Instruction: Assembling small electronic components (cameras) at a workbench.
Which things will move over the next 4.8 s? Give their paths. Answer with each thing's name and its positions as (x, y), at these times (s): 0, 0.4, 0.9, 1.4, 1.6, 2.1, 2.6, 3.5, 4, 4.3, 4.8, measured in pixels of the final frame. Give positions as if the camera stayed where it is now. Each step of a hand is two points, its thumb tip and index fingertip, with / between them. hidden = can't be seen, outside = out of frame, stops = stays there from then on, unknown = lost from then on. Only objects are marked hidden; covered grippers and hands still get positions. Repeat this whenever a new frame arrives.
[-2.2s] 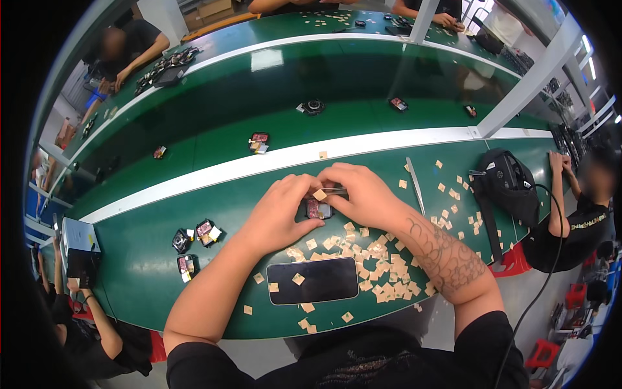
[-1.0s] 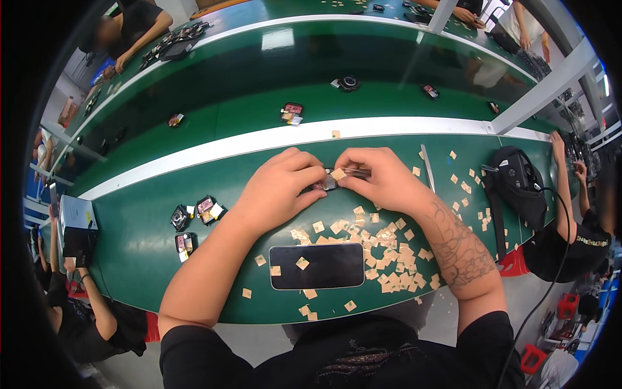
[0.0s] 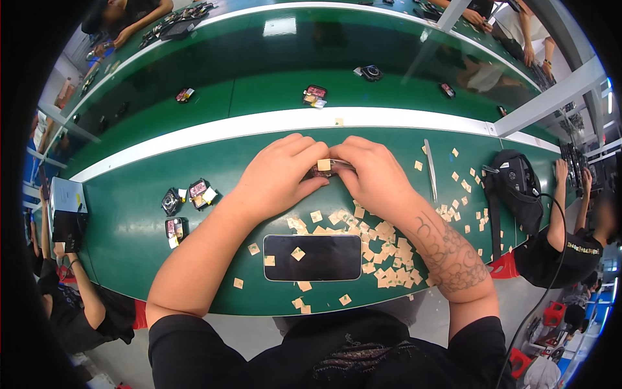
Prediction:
metal tweezers: (340, 163) (347, 162) (327, 162) (313, 172) (307, 176) hidden hidden (336, 169) (345, 175) (349, 164) (349, 179)
small black camera module: (324, 171) (318, 169) (343, 165) (364, 144) (425, 95) (461, 99) stops
small black camera module: (370, 72) (370, 72) (370, 72) (370, 72) (370, 72) (384, 70) (342, 89) (316, 171) (321, 175) stops
left hand: (322, 181)/(320, 161) (322, 182)/(317, 160) (310, 183)/(306, 156) (291, 140)/(291, 129) (341, 79)/(346, 71) (386, 71)/(398, 60) (350, 87)/(366, 77) (308, 187)/(321, 158) (319, 193)/(320, 164) (319, 192)/(320, 158) (312, 191)/(317, 162)
right hand: (338, 165)/(331, 156) (335, 167)/(331, 158) (323, 164)/(322, 156) (307, 181)/(319, 173) (303, 197)/(316, 186) (306, 169)/(300, 165) (308, 170)/(308, 170) (341, 170)/(336, 163) (345, 174)/(340, 169) (347, 177)/(335, 160) (343, 180)/(332, 170)

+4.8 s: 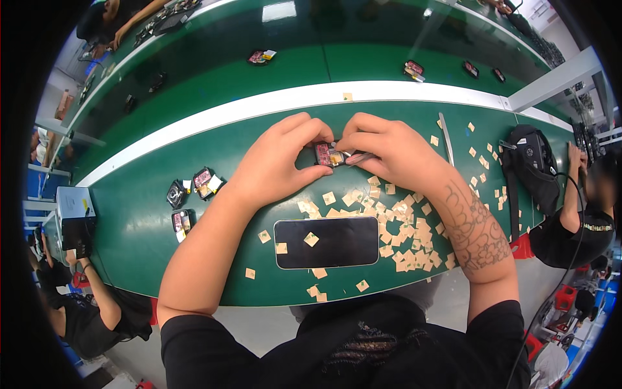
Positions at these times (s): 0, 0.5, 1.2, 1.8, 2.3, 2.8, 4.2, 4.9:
metal tweezers: (361, 157) (365, 141) (361, 147) (356, 152) (349, 154) (362, 157) (354, 158) (333, 157)
left hand: (322, 171)/(326, 141) (325, 172)/(326, 155) (327, 171)/(329, 147) (327, 172)/(329, 141) (327, 174)/(330, 141) (326, 172)/(326, 137) (326, 173)/(329, 155) (320, 175)/(321, 148)
right hand: (355, 158)/(343, 148) (353, 154)/(349, 141) (362, 160)/(354, 153) (351, 158)/(350, 149) (350, 155)/(347, 149) (353, 161)/(342, 143) (347, 157)/(337, 144) (337, 157)/(332, 154)

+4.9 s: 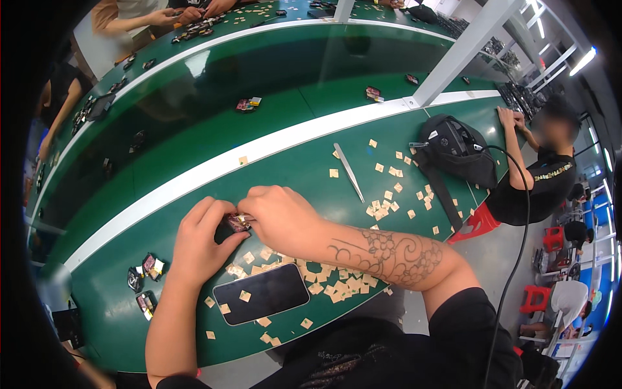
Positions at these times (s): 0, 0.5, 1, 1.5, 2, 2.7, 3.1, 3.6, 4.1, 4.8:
metal tweezers: (249, 219) hidden hidden hidden hidden hidden (265, 192) (264, 198) (271, 186) (277, 184)
small black camera module: (237, 224) (248, 203) (330, 91) (355, 90) (385, 89) stops
small black camera module: (373, 93) (373, 93) (373, 93) (382, 94) (371, 123) (243, 204) (254, 200) (250, 204) (253, 204) (257, 209)
left hand: (243, 238)/(234, 216) (227, 213)/(223, 197) (294, 94)/(294, 86) (379, 99)/(382, 87) (366, 132)/(367, 116) (254, 210)/(255, 184) (255, 214)/(246, 191) (253, 220)/(242, 199) (255, 221)/(252, 190) (252, 224)/(255, 208)
right hand: (252, 218)/(247, 216) (237, 204)/(238, 191) (232, 225)/(223, 208) (218, 208)/(207, 196) (236, 213)/(224, 201) (256, 206)/(236, 200) (270, 190)/(254, 185) (270, 198)/(266, 193) (265, 194)/(253, 179) (270, 192)/(257, 189)

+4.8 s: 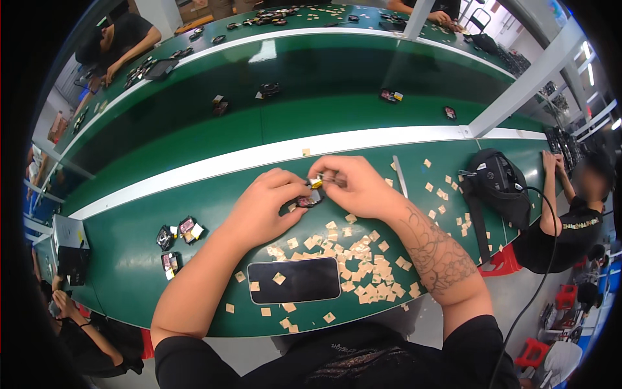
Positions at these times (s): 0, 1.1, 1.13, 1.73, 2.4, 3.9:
metal tweezers: (333, 179) (336, 184) (335, 185) (334, 184) (326, 189) hidden
small black camera module: (309, 197) (312, 196) (312, 197) (306, 198) (305, 198) (319, 187)
left hand: (300, 211)/(308, 196) (301, 213)/(309, 200) (302, 214)/(310, 201) (302, 211)/(306, 191) (306, 210)/(306, 191) (312, 201)/(321, 186)

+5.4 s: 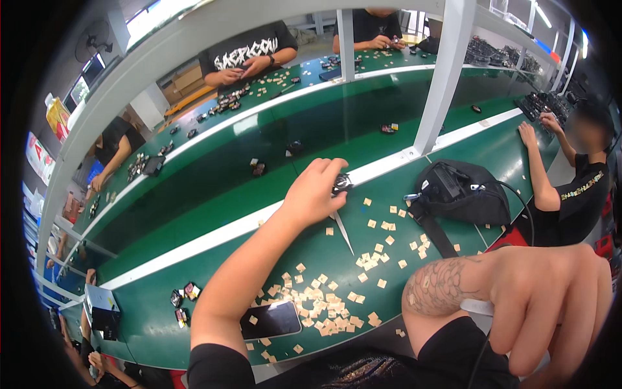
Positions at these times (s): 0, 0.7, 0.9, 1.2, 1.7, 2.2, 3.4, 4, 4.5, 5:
metal tweezers: (478, 307) (475, 183) (476, 181) (481, 177) (488, 178) (482, 182) (550, 188) (543, 192) (540, 180) (530, 174)
small black camera module: (341, 184) (377, 184) (373, 194) (381, 189) (384, 192) (376, 197) hidden hidden hidden (407, 135)
left hand: (347, 194)/(350, 167) (379, 212)/(329, 132) (385, 227)/(306, 132) (392, 228)/(305, 117) (395, 229)/(311, 116) (386, 240)/(301, 120) (420, 127)/(417, 115) (426, 125)/(424, 117) (433, 124)/(431, 115) (340, 134)/(345, 126)
right hand: (568, 335)/(557, 330) (399, 155)/(394, 156) (392, 173)/(383, 185) (411, 148)/(389, 196) (418, 145)/(394, 200) (409, 146)/(391, 208) unknown

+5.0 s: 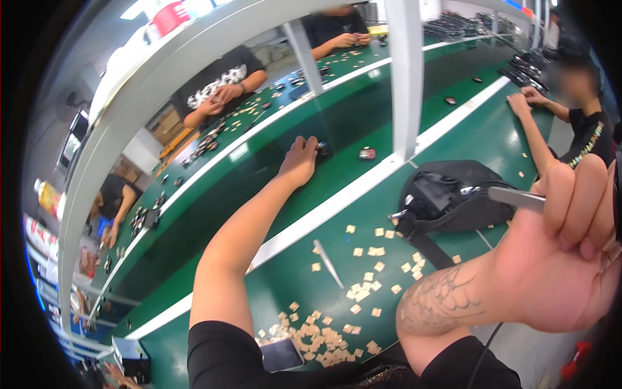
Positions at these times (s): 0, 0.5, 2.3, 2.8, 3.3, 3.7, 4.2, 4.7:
metal tweezers: (520, 199) (518, 232) hidden hidden (397, 351) (314, 316) (289, 302) (292, 306)
small black camera module: hidden hidden hidden (222, 302) (218, 317) stops
small black camera module: (323, 149) (323, 149) (304, 150) (232, 297) (231, 301) stops
small black camera module: hidden hidden hidden hidden (255, 302) (282, 317) stops
left hand: (314, 155)/(317, 145) (318, 163)/(314, 152) (310, 155)/(300, 151) (232, 294)/(221, 294) (259, 305)/(248, 304) (284, 324)/(276, 313) (289, 327)/(279, 307) (288, 325)/(274, 307)

